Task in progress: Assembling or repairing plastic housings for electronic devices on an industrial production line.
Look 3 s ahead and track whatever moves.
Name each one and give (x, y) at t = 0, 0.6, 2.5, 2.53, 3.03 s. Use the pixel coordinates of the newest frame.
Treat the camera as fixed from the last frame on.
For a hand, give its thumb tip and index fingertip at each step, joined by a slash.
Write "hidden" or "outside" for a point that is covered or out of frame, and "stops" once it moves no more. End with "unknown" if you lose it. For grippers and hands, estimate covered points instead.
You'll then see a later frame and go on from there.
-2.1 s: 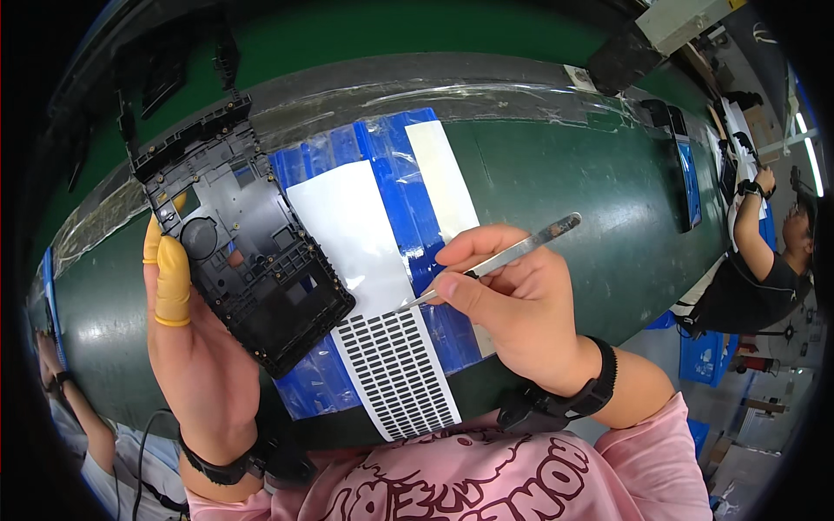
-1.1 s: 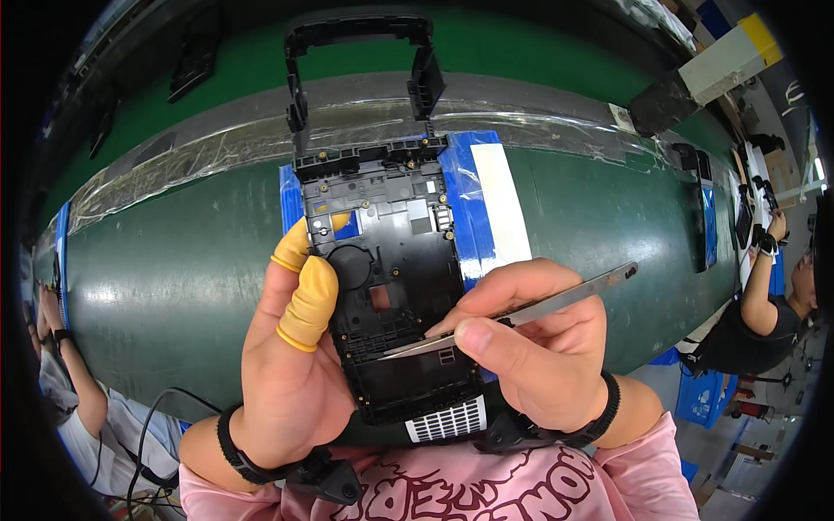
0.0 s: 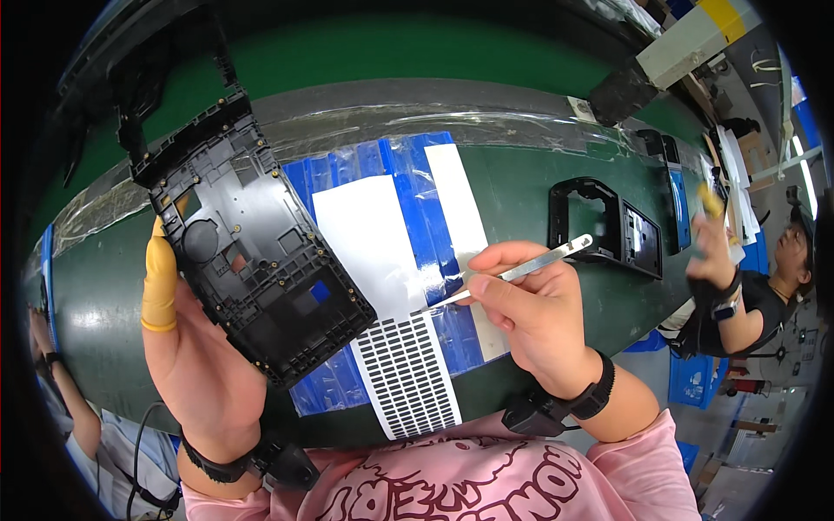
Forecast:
black plastic device housing: (235, 228) (336, 250) outside stops
metal tweezers: (511, 274) (498, 295) (650, 361) (652, 360) (749, 305)
left hand: (159, 262)/(189, 201) (262, 269)/(283, 213) (416, 89)/(438, 46) (443, 116)/(474, 76) (553, 296)/(596, 262)
right hand: (480, 285)/(477, 263) (464, 313)/(462, 265) (642, 360)/(642, 347) (644, 360)/(645, 347) (748, 285)/(748, 272)

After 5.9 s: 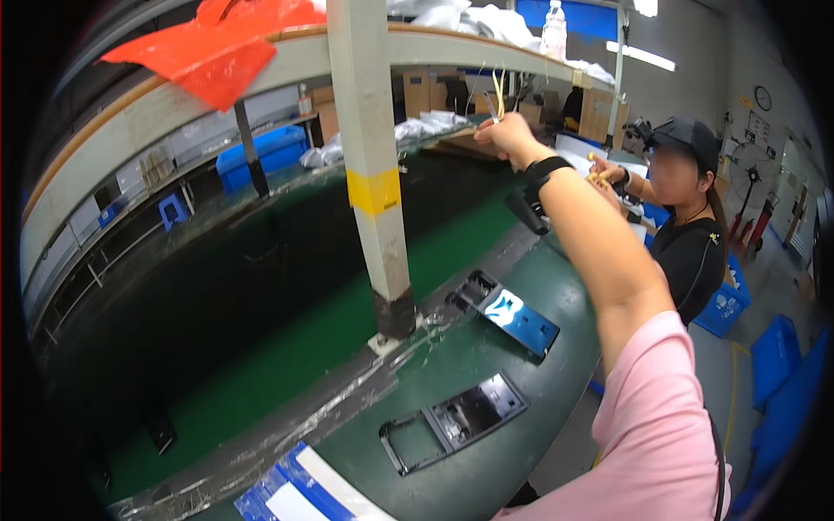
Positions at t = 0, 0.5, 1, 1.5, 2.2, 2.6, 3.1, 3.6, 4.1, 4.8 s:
metal tweezers: (495, 121) (449, 383) (446, 410) outside outside outside outside outside outside outside
black plastic device housing: (453, 421) (451, 423) (430, 476) outside outside outside outside outside outside outside
right hand: (484, 136)/(486, 133) (473, 398)/(452, 374) (461, 465)/(459, 446) outside outside outside outside outside/(303, 502) outside/(285, 511) outside/(304, 509)

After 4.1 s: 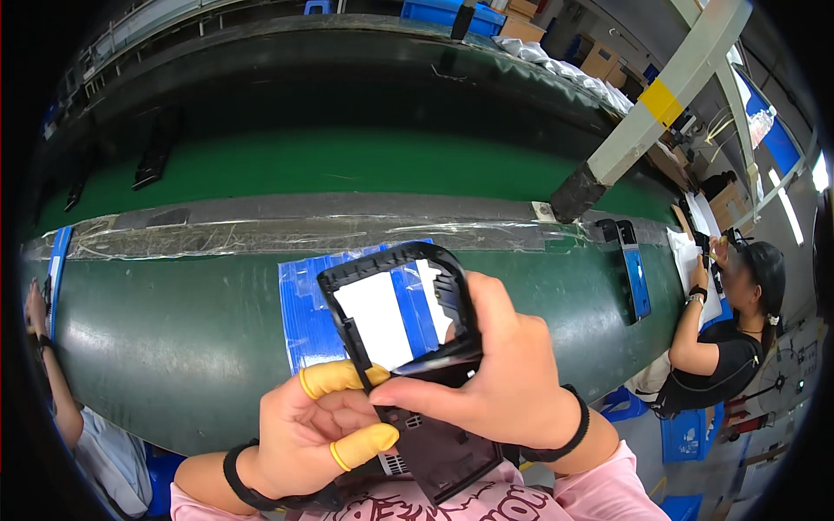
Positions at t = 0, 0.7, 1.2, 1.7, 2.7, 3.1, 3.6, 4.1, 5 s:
metal tweezers: (450, 361) (557, 344) (533, 115) (592, 129) (501, 153) (486, 160) (473, 170) (511, 157) (600, 170)
black plastic device housing: (414, 374) (424, 400) (395, 240) (430, 172) (454, 177) (444, 176) (426, 175) (425, 182) (442, 199)
left hand: (377, 432)/(365, 366) (362, 436)/(361, 366) (300, 209)/(318, 134) (324, 182)/(342, 106) (378, 234)/(378, 137) (378, 231)/(381, 137) (369, 232)/(376, 142) (366, 233)/(378, 146) (349, 211)/(367, 132)
right hand: (399, 374)/(449, 286) (492, 339)/(477, 295) (482, 109)/(438, 92) (531, 102)/(499, 68) (432, 152)/(483, 74) (432, 157)/(477, 82) (426, 173)/(459, 112) (432, 170)/(463, 120) (527, 178)/(501, 105)

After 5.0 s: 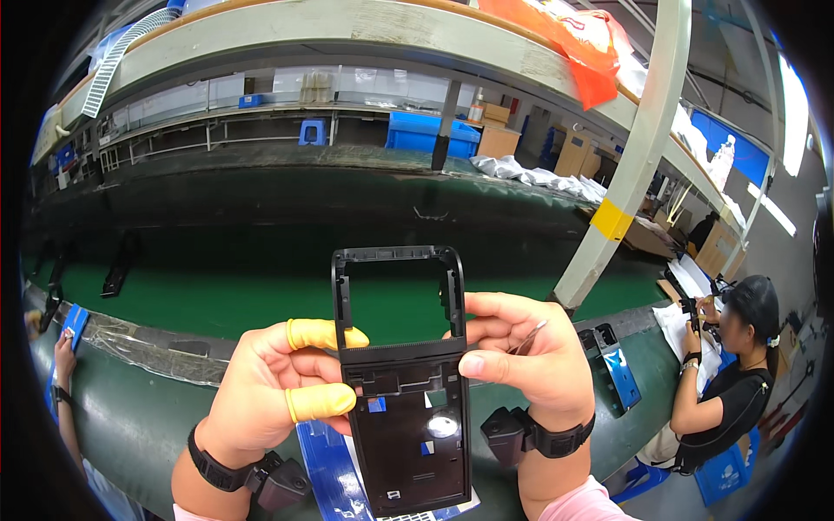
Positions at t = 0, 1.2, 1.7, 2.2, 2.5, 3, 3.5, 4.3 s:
metal tweezers: (525, 340) hidden hidden (732, 486) (581, 426) (586, 367) (706, 282) (597, 401)
black plastic device housing: (407, 384) (512, 404) (514, 426) stops
left hand: (350, 396)/(356, 340) (476, 397)/(472, 368) (475, 423)/(466, 393) (315, 478)/(302, 449) (284, 443)/(282, 423) (293, 451)/(292, 430) (294, 441)/(295, 423) (304, 439)/(302, 416)

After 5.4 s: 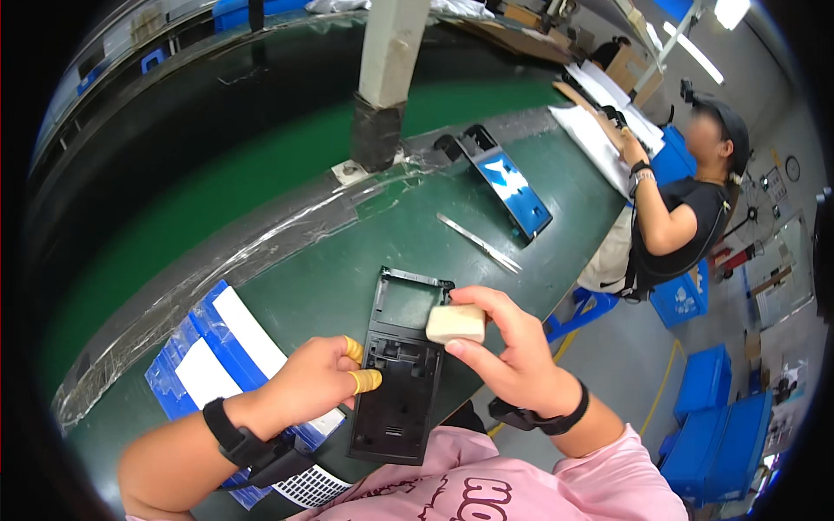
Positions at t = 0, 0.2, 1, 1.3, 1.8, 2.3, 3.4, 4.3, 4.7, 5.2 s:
black plastic device housing: (401, 367) (398, 364) (393, 366) (394, 370) (395, 367) (393, 367) (393, 364) (386, 367) stops
left hand: (381, 377)/(371, 374) (377, 372)/(358, 349) (381, 380)/(369, 371) (380, 377)/(370, 368) (380, 379)/(377, 368) (380, 373)/(372, 362) stops
right hand: (455, 342)/(458, 300) (443, 343)/(444, 306) (412, 353)/(386, 322) (407, 360)/(379, 331) (417, 351)/(387, 325) (397, 350)/(380, 328) (405, 351)/(378, 326) (396, 353)/(370, 328) (396, 350)/(372, 326) (402, 348)/(375, 324)

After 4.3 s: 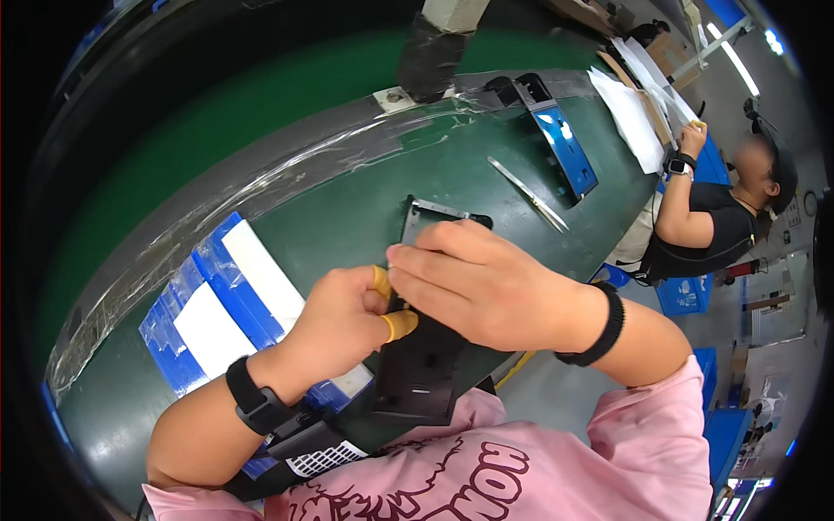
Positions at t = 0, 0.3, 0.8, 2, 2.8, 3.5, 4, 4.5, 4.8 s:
left hand: (415, 319)/(401, 311) (416, 318)/(404, 308) (415, 322)/(403, 311) (415, 327)/(399, 314) (404, 324)/(400, 309) (397, 320)/(392, 306) (401, 320)/(399, 310) stops
right hand: (446, 309)/(422, 278) (447, 306)/(424, 277) (453, 304)/(429, 274) (444, 312)/(422, 286) (455, 318)/(434, 288) (429, 315)/(402, 286) (446, 312)/(427, 286) (445, 308)/(437, 290) (460, 315)/(435, 287)

